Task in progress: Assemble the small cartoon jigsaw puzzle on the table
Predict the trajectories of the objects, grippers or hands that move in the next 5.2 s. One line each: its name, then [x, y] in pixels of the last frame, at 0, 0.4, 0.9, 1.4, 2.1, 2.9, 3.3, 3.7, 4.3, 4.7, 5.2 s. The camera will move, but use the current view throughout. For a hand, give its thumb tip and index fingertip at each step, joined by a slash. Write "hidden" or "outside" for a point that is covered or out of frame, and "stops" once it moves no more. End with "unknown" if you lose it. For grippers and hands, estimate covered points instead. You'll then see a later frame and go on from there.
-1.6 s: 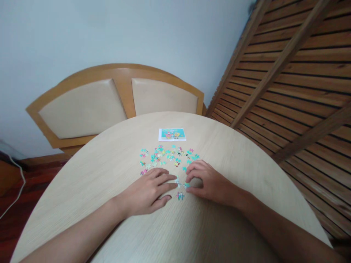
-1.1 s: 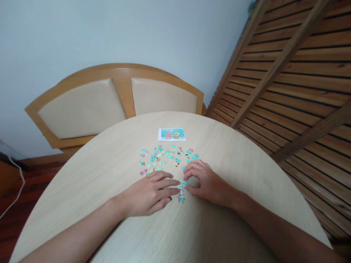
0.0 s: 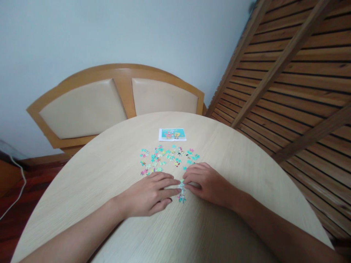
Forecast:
teal and orange puzzle piece: hidden hidden hidden hidden hidden hidden hidden hidden [163, 167] [166, 178] [167, 178]
left hand: [171, 201]/[184, 193] [171, 201]/[184, 193] [168, 188]/[177, 174] [169, 190]/[175, 169] [155, 164]/[158, 156] [153, 162]/[156, 154] [157, 166]/[160, 164] [157, 166]/[159, 165] [163, 169]/[164, 164] [168, 181]/[169, 181] [168, 182]/[170, 177]
right hand: [185, 185]/[185, 186] [186, 185]/[185, 189] [185, 182]/[182, 184] [183, 186]/[181, 184] [183, 201]/[182, 196] [182, 180]/[177, 171] [182, 179]/[177, 172] [182, 181]/[177, 176] [180, 182]/[176, 179] [182, 184]/[178, 181] [179, 179]/[176, 176]

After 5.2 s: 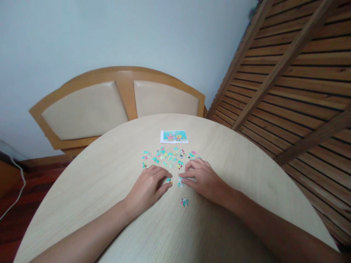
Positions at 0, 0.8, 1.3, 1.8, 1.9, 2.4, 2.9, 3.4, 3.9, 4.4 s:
teal and orange puzzle piece: [169, 180] [167, 185] [175, 190] [178, 189] [179, 190] [180, 194] [179, 195] stops
left hand: [170, 184]/[172, 179] [171, 185]/[172, 188] [173, 188]/[172, 183] [171, 184]/[171, 182] [171, 185]/[174, 182] [171, 192]/[178, 192] [172, 193]/[176, 195] [172, 195]/[178, 194] [173, 199]/[181, 200] [173, 200]/[181, 200]
right hand: [181, 182]/[178, 178] [178, 184]/[173, 181] [177, 193]/[173, 182] [179, 193]/[176, 185] [181, 193]/[178, 185] [182, 200]/[179, 193] [181, 200]/[178, 195] [187, 203]/[187, 196] [188, 209]/[186, 203] [185, 207]/[183, 201]

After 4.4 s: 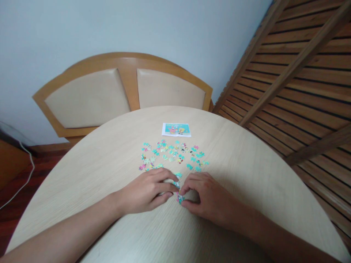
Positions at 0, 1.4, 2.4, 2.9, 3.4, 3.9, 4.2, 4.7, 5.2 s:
pale teal cartoon-face puzzle piece: [178, 180] [177, 180] [177, 180] [176, 180] [176, 175] stops
pink and blue puzzle piece: [180, 199] [179, 198] [179, 198] [179, 198] [177, 192] stops
teal and orange puzzle piece: [178, 191] [177, 189] [177, 189] [177, 188] hidden hidden hidden hidden [177, 183]
pale green patterned puzzle piece: hidden hidden [152, 153] [154, 154] [167, 178] [170, 190] [170, 189] [176, 189] [182, 182]
left hand: [172, 195]/[180, 195] [145, 155]/[148, 152] [151, 154]/[154, 152] [153, 155]/[155, 152] [167, 178]/[169, 176] [169, 193]/[173, 190] [169, 191]/[173, 188] [177, 190]/[176, 185] [172, 192]/[179, 187]
right hand: [183, 202]/[182, 196] [181, 205]/[180, 204] [186, 203]/[176, 189] [184, 201]/[176, 195] [184, 199]/[175, 189] [184, 199]/[175, 188] [184, 199]/[175, 187] [179, 192]/[178, 187] [185, 178]/[181, 178]

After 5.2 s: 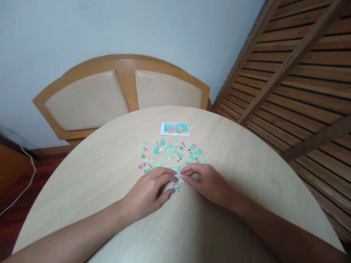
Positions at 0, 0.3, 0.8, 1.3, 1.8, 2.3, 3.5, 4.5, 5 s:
pale green patterned puzzle piece: [182, 179] [182, 179] [183, 179] [182, 186] [181, 184] [181, 186] [179, 197] [177, 199] [177, 199]
left hand: [172, 189]/[178, 184] [173, 190]/[178, 191] [174, 192]/[179, 194] [171, 189]/[177, 191] [171, 189]/[176, 192] [171, 190]/[177, 192] [172, 189]/[179, 188] [176, 205]/[183, 197] [174, 199]/[180, 196]
right hand: [184, 176]/[181, 176] [184, 176]/[181, 176] [186, 177]/[181, 177] [186, 185]/[181, 185] [185, 186]/[181, 183] [183, 189]/[181, 182] [179, 203]/[178, 195] [192, 168]/[189, 163] [200, 160]/[197, 153]

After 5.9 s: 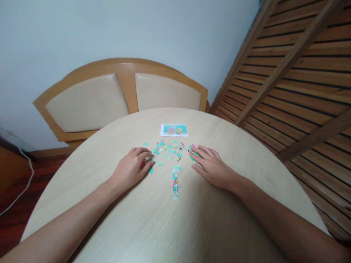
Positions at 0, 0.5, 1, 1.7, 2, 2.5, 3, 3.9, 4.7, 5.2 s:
light turquoise puzzle piece: hidden hidden hidden hidden [183, 169] [184, 173] [186, 177] [182, 176] stops
left hand: [153, 161]/[154, 158] [154, 164]/[154, 161] [173, 190]/[181, 179] [173, 191]/[181, 181] [173, 191]/[181, 181] [172, 190]/[181, 183] [171, 191]/[181, 181] [171, 192]/[182, 181] [170, 192]/[182, 180] [146, 163]/[145, 163]
right hand: [193, 164]/[188, 155] [191, 166]/[185, 155] [185, 166]/[180, 154] [184, 178]/[180, 164] [188, 171]/[181, 166] [186, 175]/[184, 170] [188, 181]/[187, 173] [183, 180]/[182, 173] [185, 182]/[181, 178] [185, 181]/[182, 178]

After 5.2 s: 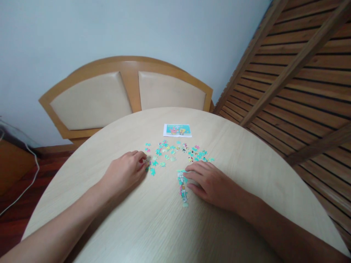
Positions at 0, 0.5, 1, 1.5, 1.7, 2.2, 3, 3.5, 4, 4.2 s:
left hand: [149, 163]/[147, 163] [142, 157]/[145, 155] [160, 161]/[163, 150] [161, 165]/[162, 148] [164, 164]/[166, 147] [162, 157]/[159, 149] [165, 165]/[167, 150] [171, 180]/[179, 170] stops
right hand: [188, 184]/[185, 180] [189, 184]/[184, 178] [187, 183]/[184, 178] [186, 183]/[183, 177] [186, 184]/[183, 177] [187, 184]/[183, 178] [210, 159]/[202, 152] [213, 157]/[206, 153] [215, 157]/[212, 158] [209, 157]/[206, 153]

